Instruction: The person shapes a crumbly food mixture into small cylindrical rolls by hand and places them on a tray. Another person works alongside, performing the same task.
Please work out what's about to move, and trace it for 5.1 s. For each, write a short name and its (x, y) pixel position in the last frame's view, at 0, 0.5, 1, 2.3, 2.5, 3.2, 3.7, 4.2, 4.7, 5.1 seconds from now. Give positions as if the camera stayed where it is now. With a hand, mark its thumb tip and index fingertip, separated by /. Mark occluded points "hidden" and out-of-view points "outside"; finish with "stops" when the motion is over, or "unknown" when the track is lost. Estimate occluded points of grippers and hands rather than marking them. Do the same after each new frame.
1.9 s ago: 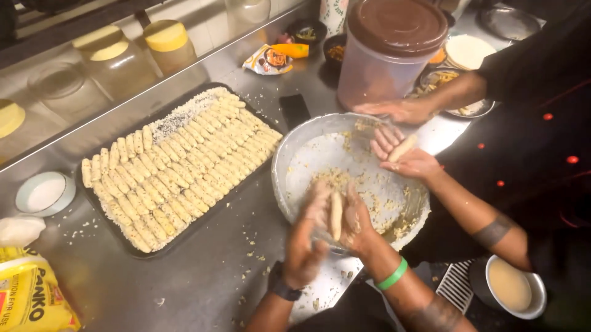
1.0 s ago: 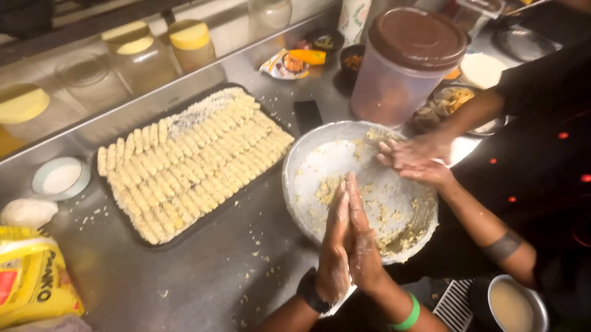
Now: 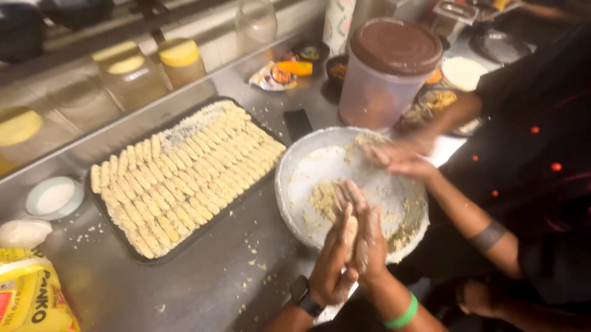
cylindrical food roll: (351, 235) (366, 232) (362, 221) (338, 239) (337, 237) (331, 231) (339, 232) (348, 240) (366, 231) (358, 229)
left hand: (352, 271)/(354, 214) (363, 276)/(367, 213) (363, 275)/(360, 216) (325, 251)/(324, 194) (327, 258)/(323, 194) (305, 241)/(312, 180) (323, 246)/(326, 186) (336, 251)/(333, 188) (356, 284)/(353, 211) (351, 277)/(350, 216)
right hand: (378, 201)/(347, 181) (384, 193)/(350, 175) (383, 191)/(347, 178) (342, 252)/(342, 209) (356, 261)/(339, 214) (350, 275)/(335, 221) (361, 264)/(340, 216) (394, 238)/(350, 197) (391, 208)/(353, 175) (386, 198)/(346, 174)

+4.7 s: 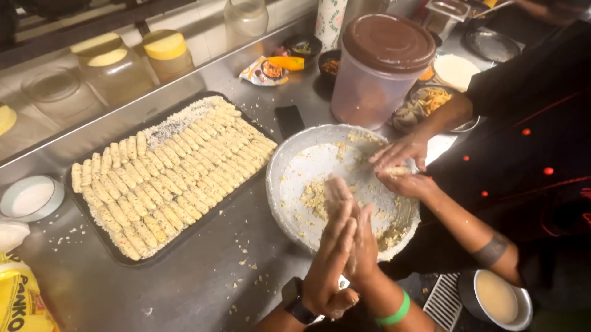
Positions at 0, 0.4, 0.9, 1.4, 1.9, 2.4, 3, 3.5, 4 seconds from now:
cylindrical food roll: (354, 235) (346, 234) (340, 226) (325, 239) (318, 230) (298, 245) (197, 173) (158, 143) (158, 143)
left hand: (343, 290)/(341, 216) (340, 282)/(339, 221) (346, 282)/(342, 222) (296, 242)/(297, 215) (303, 246)/(304, 199) (278, 255)/(274, 196) (149, 251)/(142, 227) (181, 269)/(168, 254) (261, 254)/(252, 242)
right hand: (378, 212)/(341, 180) (373, 202)/(335, 178) (370, 197)/(334, 178) (341, 201)/(312, 213) (329, 237)/(316, 199) (305, 252)/(289, 206) (204, 150)/(183, 162) (174, 114)/(166, 118) (321, 208)/(311, 202)

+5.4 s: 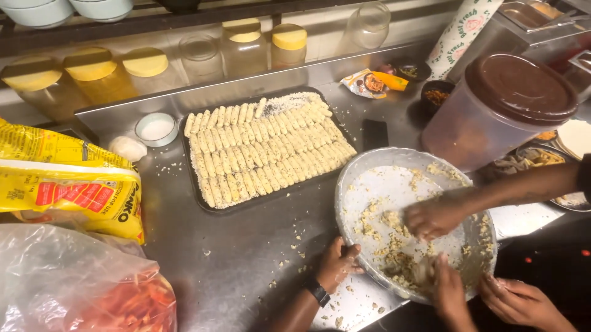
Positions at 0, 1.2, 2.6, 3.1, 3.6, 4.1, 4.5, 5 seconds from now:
cylindrical food roll: (425, 272) (438, 252) (425, 239) (423, 238) (413, 241) (422, 246) (430, 236) (422, 246)
left hand: (358, 246)/(357, 243) (363, 245)/(360, 244) (412, 231)/(421, 192) (410, 259)/(421, 232) (411, 260)/(414, 218) (429, 266)/(432, 221) (425, 257)/(432, 209) (421, 267)/(431, 206)
right hand: (430, 264)/(426, 276) (463, 249)/(448, 252) (471, 205)/(447, 195) (480, 179)/(448, 183) (474, 204)/(453, 194) (488, 187)/(457, 194) (433, 215)/(416, 216) (429, 240)/(395, 218)

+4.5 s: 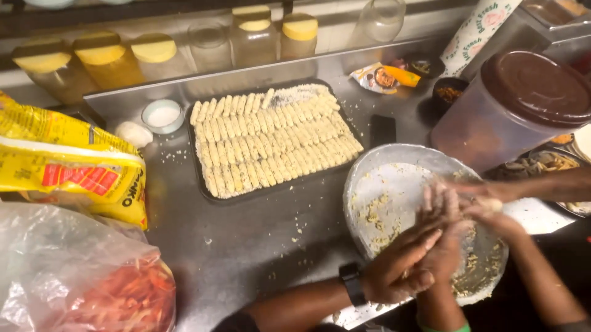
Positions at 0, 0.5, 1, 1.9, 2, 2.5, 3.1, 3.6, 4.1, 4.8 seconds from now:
cylindrical food roll: (430, 242) (421, 251) (392, 252) (361, 249) (359, 252) (359, 257) (357, 241) (351, 252) (380, 253) (417, 278)
left hand: (424, 262)/(433, 214) (419, 271)/(432, 211) (402, 286)/(424, 226) (344, 219)/(382, 220) (345, 220)/(383, 221) (338, 223)/(365, 216) (331, 218)/(370, 214) (330, 221)/(367, 223) (344, 231)/(378, 230) (392, 331)/(418, 255)
right hand: (435, 221)/(418, 222) (429, 246)/(396, 222) (402, 233)/(402, 216) (364, 243)/(361, 204) (367, 227)/(384, 199) (360, 235)/(382, 197) (351, 235)/(367, 198) (354, 230)/(374, 203) (409, 237)/(374, 224) (464, 263)/(432, 205)

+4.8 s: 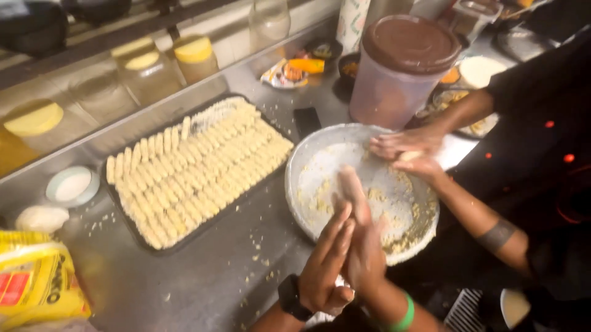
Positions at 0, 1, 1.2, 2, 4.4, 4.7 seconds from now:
cylindrical food roll: (354, 244) (337, 233) (317, 232) (316, 244) (181, 119) (188, 126)
left hand: (346, 304)/(349, 223) (327, 270)/(332, 217) (289, 241)/(298, 206) (299, 254)/(297, 193) unknown
right hand: (383, 215)/(349, 172) (362, 193)/(329, 176) (331, 192)/(306, 215) (327, 269)/(311, 226) (173, 121)/(175, 114) (186, 134)/(190, 123)

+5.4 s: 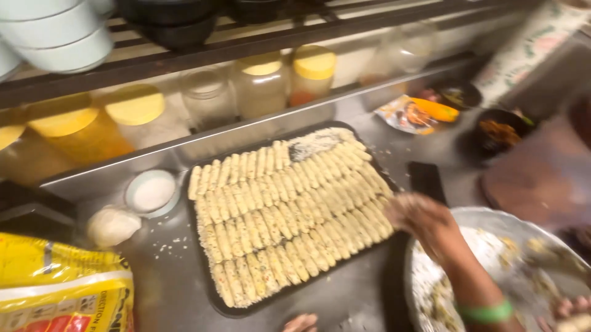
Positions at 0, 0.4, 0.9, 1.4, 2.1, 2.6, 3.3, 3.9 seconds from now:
large metal mixing bowl: (503, 290) (490, 318) (515, 327) (520, 325) (519, 327) (519, 329) (516, 320) outside
left hand: outside/(305, 321) outside outside outside outside outside outside outside
right hand: (411, 213)/(399, 204) outside (486, 325)/(480, 312) outside outside outside outside outside

